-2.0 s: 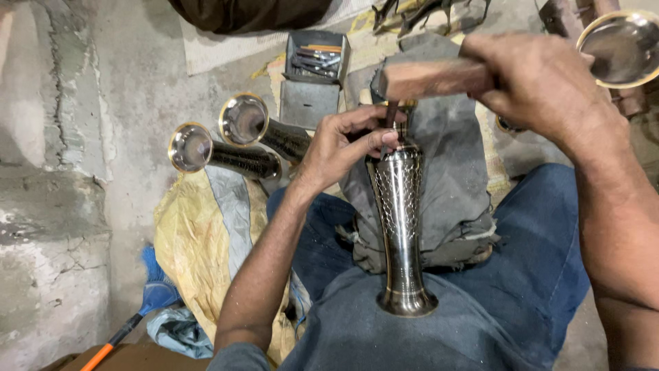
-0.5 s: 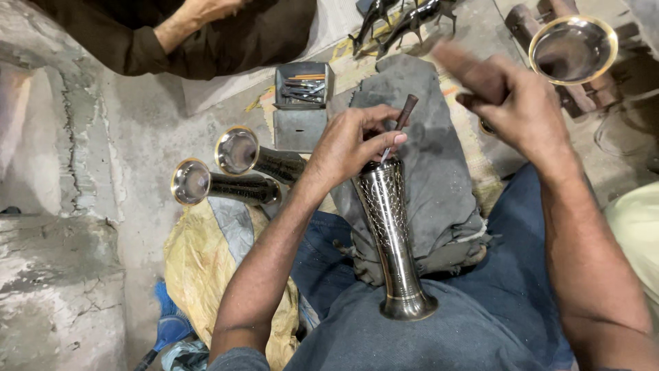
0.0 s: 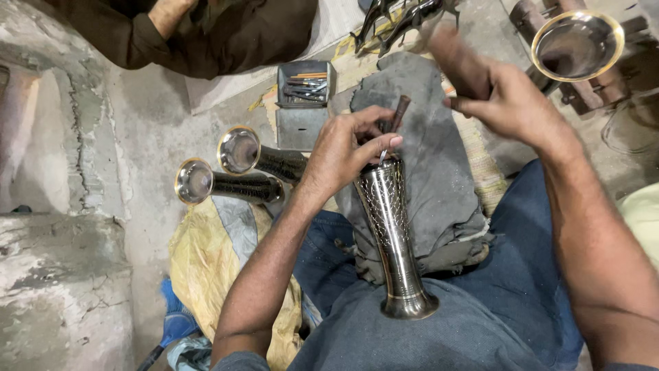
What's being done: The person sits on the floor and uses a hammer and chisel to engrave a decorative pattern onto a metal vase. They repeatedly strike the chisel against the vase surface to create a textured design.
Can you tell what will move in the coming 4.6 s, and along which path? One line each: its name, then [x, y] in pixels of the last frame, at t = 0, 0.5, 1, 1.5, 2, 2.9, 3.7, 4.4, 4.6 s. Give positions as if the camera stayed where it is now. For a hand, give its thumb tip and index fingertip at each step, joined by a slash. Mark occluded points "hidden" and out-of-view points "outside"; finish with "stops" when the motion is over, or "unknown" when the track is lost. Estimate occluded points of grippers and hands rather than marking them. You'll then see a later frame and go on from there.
wooden block mallet: [466, 70] [454, 97] [477, 103] [470, 88] [451, 73] [450, 101] [451, 95] [422, 78] [422, 80]
small metal chisel: [394, 128] [388, 128] [397, 132] [388, 126] [379, 128] [385, 136] [382, 133] [368, 134] [370, 136]
left hand: [397, 141]/[392, 115] [392, 142]/[386, 118] [397, 151]/[399, 127] [391, 139]/[396, 119] [383, 138]/[383, 116] [383, 146]/[389, 126] [382, 144]/[390, 124] [372, 143]/[370, 121] [374, 144]/[375, 125]
right hand: [455, 113]/[456, 89] [455, 117]/[456, 92] [465, 129]/[473, 109] [462, 108]/[475, 83] [444, 110]/[446, 86] [453, 113]/[458, 87] [452, 102]/[458, 79] [429, 99]/[428, 73] [433, 95]/[431, 67]

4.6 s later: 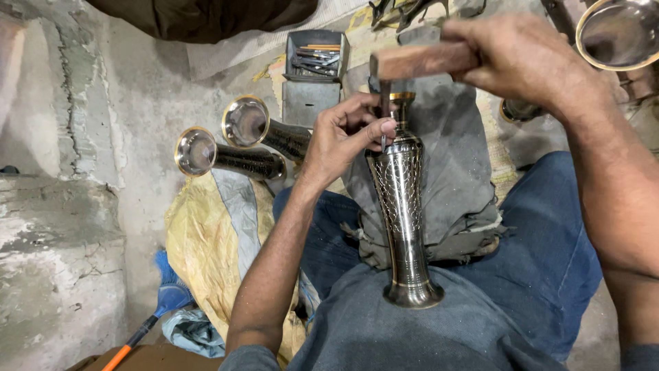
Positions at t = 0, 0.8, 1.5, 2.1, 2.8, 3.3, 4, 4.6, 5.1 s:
wooden block mallet: [445, 59] [479, 58] [456, 53] [426, 55] [426, 60] [432, 93] [485, 85] [466, 70] [496, 83]
small metal chisel: [384, 115] [385, 111] [385, 112] [376, 117] [368, 112] [387, 104] [416, 111] [402, 111] [415, 113]
left hand: [388, 125]/[390, 105] [388, 125]/[394, 101] [386, 125]/[392, 102] [380, 124]/[383, 106] [364, 122]/[368, 104] [397, 112]/[395, 92] [420, 124]/[418, 99] [407, 122]/[402, 98] [417, 129]/[418, 105]
right hand: [454, 76]/[455, 45] [474, 79]/[489, 54] [457, 71]/[465, 41] [435, 74]/[431, 41] [429, 90]/[429, 48] [413, 112]/[410, 85] [473, 102]/[484, 77] [470, 91]/[471, 62] [474, 112]/[487, 91]

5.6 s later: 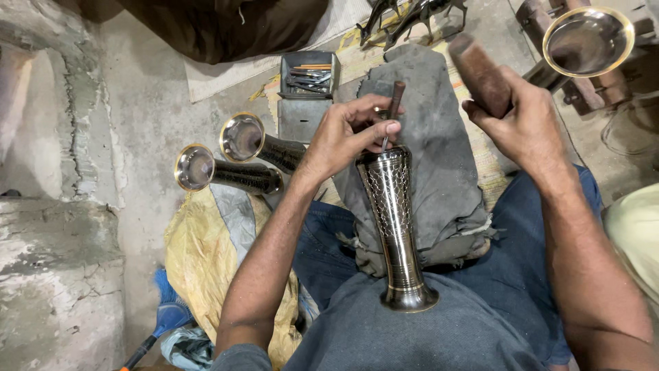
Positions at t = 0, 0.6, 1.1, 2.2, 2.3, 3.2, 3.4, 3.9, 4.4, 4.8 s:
wooden block mallet: [487, 86] [467, 84] [440, 62] [482, 79] [466, 95] [437, 59] [452, 79] [456, 74] [445, 84] [416, 73]
small metal chisel: [392, 115] [394, 119] [379, 122] [391, 122] [390, 123] [377, 129] [385, 131] [375, 124] [379, 128] [369, 129]
left hand: [397, 129]/[400, 109] [395, 135]/[399, 114] [385, 134]/[381, 111] [389, 139]/[399, 119] [389, 140]/[398, 117] [378, 142]/[380, 119] [382, 147]/[388, 124] [376, 138]/[382, 117] [377, 140]/[383, 118] [372, 138]/[374, 119]
right hand: [464, 112]/[481, 88] [458, 104]/[470, 81] [442, 102]/[435, 62] [458, 105]/[475, 81] [458, 104]/[476, 81] [437, 92]/[437, 66] [445, 102]/[446, 76] [452, 92]/[464, 67] [451, 96]/[459, 69] [433, 84]/[421, 48]

